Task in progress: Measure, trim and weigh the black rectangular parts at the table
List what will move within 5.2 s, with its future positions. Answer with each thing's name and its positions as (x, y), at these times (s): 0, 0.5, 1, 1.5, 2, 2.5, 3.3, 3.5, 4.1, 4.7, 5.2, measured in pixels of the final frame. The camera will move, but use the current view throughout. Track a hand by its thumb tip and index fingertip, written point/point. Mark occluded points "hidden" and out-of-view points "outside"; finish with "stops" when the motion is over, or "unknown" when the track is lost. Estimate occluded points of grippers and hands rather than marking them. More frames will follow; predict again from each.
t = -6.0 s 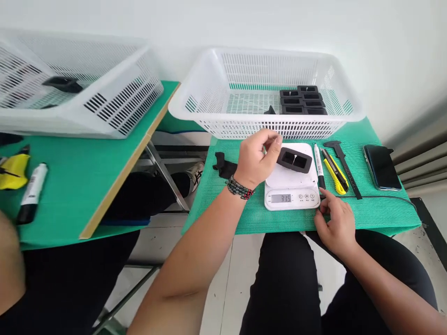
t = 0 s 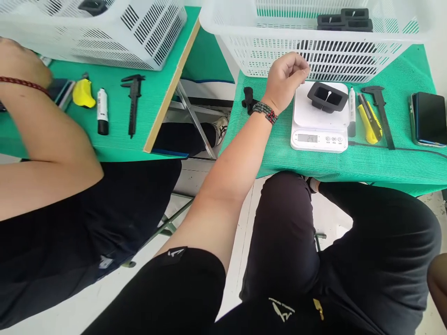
black rectangular plastic part: (327, 97) (327, 97) (327, 97) (327, 100) (326, 48) (326, 57) (324, 61) (325, 57) (324, 53) (326, 57) (327, 58)
yellow and black utility knife: (369, 118) (369, 118) (369, 118) (366, 123) (423, 27) (380, 64) (367, 70) (359, 76) (371, 66) (359, 70) (358, 69)
left hand: (317, 65)/(306, 74) (315, 64)/(310, 61) (301, 91)/(313, 81) (305, 108)/(319, 103) (318, 55)/(308, 67) (319, 51)/(307, 76) (321, 73)/(309, 79) (318, 68)/(307, 76) (314, 60)/(303, 73) (314, 66)/(307, 77) (308, 77)/(304, 83)

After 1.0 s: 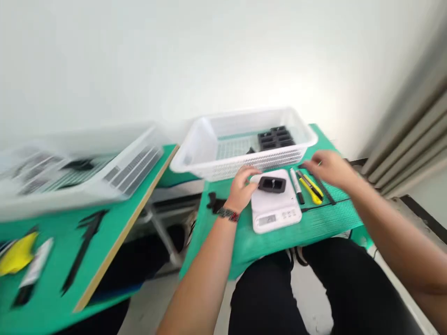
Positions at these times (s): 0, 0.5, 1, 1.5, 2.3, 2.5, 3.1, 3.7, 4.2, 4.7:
black rectangular plastic part: (272, 184) (276, 185) (258, 167) (259, 172) (259, 174) (258, 173) (256, 172) (259, 172) stops
yellow and black utility knife: (310, 188) (312, 189) (298, 154) (290, 169) (283, 175) (281, 179) (285, 173) (279, 175) (284, 168) (277, 181)
left hand: (256, 185)/(262, 176) (265, 193)/(273, 186) (256, 169)/(254, 172) (254, 169)/(255, 178) (261, 178)/(257, 179) (257, 177)/(255, 178) (253, 174)/(251, 178) (255, 175)/(255, 179) (254, 183)/(253, 185) (256, 184)/(256, 184)
right hand: (301, 171)/(307, 170) (306, 184)/(313, 185) (298, 148)/(302, 153) (289, 166)/(285, 168) (282, 184)/(275, 171) (281, 185)/(271, 171) (282, 180)/(281, 180) (281, 184)/(275, 184) (284, 177)/(283, 180) (280, 189)/(276, 191)

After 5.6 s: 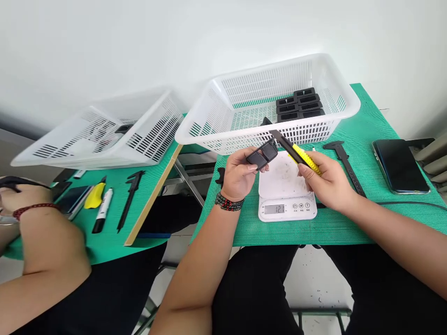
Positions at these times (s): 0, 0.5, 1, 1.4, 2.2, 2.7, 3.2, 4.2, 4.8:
black rectangular plastic part: (262, 154) (264, 156) (262, 149) (267, 151) (272, 156) (270, 155) (268, 158) (256, 158) (267, 165)
yellow and black utility knife: (297, 154) (301, 154) (292, 166) (291, 168) (302, 151) (303, 148) (303, 149) (300, 153) (299, 154)
left hand: (258, 166)/(259, 166) (260, 166)/(261, 165) (271, 163)/(266, 158) (267, 155)/(269, 156) (268, 159)/(274, 159) (267, 159)/(273, 160) (266, 160)/(272, 161) (243, 146)/(261, 149) (263, 169)/(263, 161)
right hand: (299, 167)/(295, 167) (300, 165)/(298, 168) (294, 179)/(291, 170) (293, 178)/(290, 174) (303, 163)/(299, 163) (305, 161)/(300, 161) (304, 161)/(304, 168) (301, 164)/(302, 170) (301, 166)/(300, 170)

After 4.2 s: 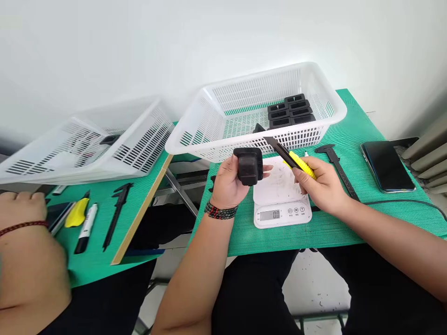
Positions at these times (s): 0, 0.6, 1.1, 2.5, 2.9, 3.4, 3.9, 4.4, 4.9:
black rectangular plastic part: (249, 166) (260, 172) (261, 169) (261, 160) stops
yellow and black utility knife: (292, 159) (291, 159) (291, 160) (286, 170) (287, 174) (283, 178) (297, 158) (293, 166) (288, 170)
left hand: (235, 155)/(254, 156) (256, 176)/(255, 168) (253, 163)/(254, 161) (270, 172)/(259, 158) (271, 172)/(261, 159) (269, 173)/(260, 155) stops
right hand: (294, 170)/(294, 175) (293, 171)/(293, 175) (293, 171)/(294, 176) (287, 181)/(283, 171) (286, 182)/(281, 175) (283, 185)/(275, 183) (297, 164)/(293, 169) (292, 172)/(284, 170) (288, 178)/(281, 176)

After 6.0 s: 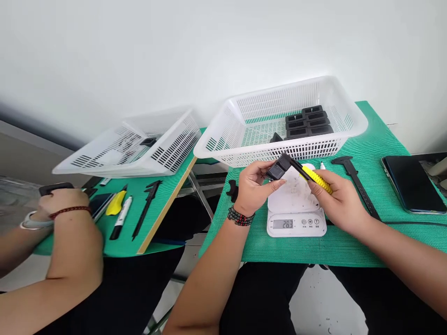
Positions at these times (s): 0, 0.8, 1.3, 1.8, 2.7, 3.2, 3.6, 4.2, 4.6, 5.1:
black rectangular plastic part: (279, 167) (281, 172) (275, 161) (277, 163) (279, 167) (275, 166) (273, 168) (260, 215) outside outside
yellow and black utility knife: (311, 175) (312, 175) (304, 180) (307, 175) (302, 182) (309, 169) (311, 169) (363, 239) outside outside
left hand: (287, 181)/(277, 163) (288, 186)/(278, 166) (283, 177)/(271, 155) unknown
right hand: (309, 184)/(301, 182) (312, 180)/(311, 186) (305, 189)/(301, 189) (308, 184)/(304, 181) (307, 189)/(302, 188) (311, 178)/(314, 188) (312, 179)/(316, 190) (363, 261)/(355, 260) outside outside

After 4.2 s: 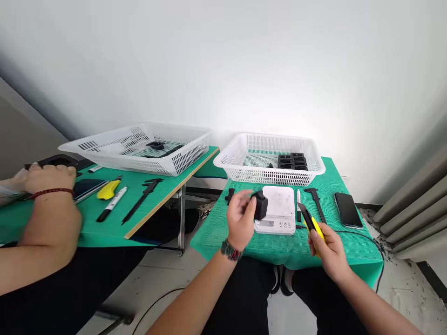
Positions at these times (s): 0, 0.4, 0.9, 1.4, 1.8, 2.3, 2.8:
black rectangular plastic part: (259, 205) outside (241, 320) (237, 314) (241, 288) (266, 206) (277, 222)
yellow and black utility knife: (312, 225) (337, 319) (343, 317) (363, 318) (352, 309) (323, 213) (290, 217)
left hand: (255, 200)/(253, 196) (238, 311)/(239, 300) (238, 297)/(238, 289) (231, 290)/(231, 286) (231, 285)/(236, 266) (266, 221)/(257, 191) (280, 238)/(275, 212)
right hand: (309, 233)/(307, 242) (337, 317)/(333, 316) (340, 319)/(340, 314) (361, 320)/(350, 304) (353, 315)/(341, 303) (322, 219)/(315, 217) (289, 226)/(291, 226)

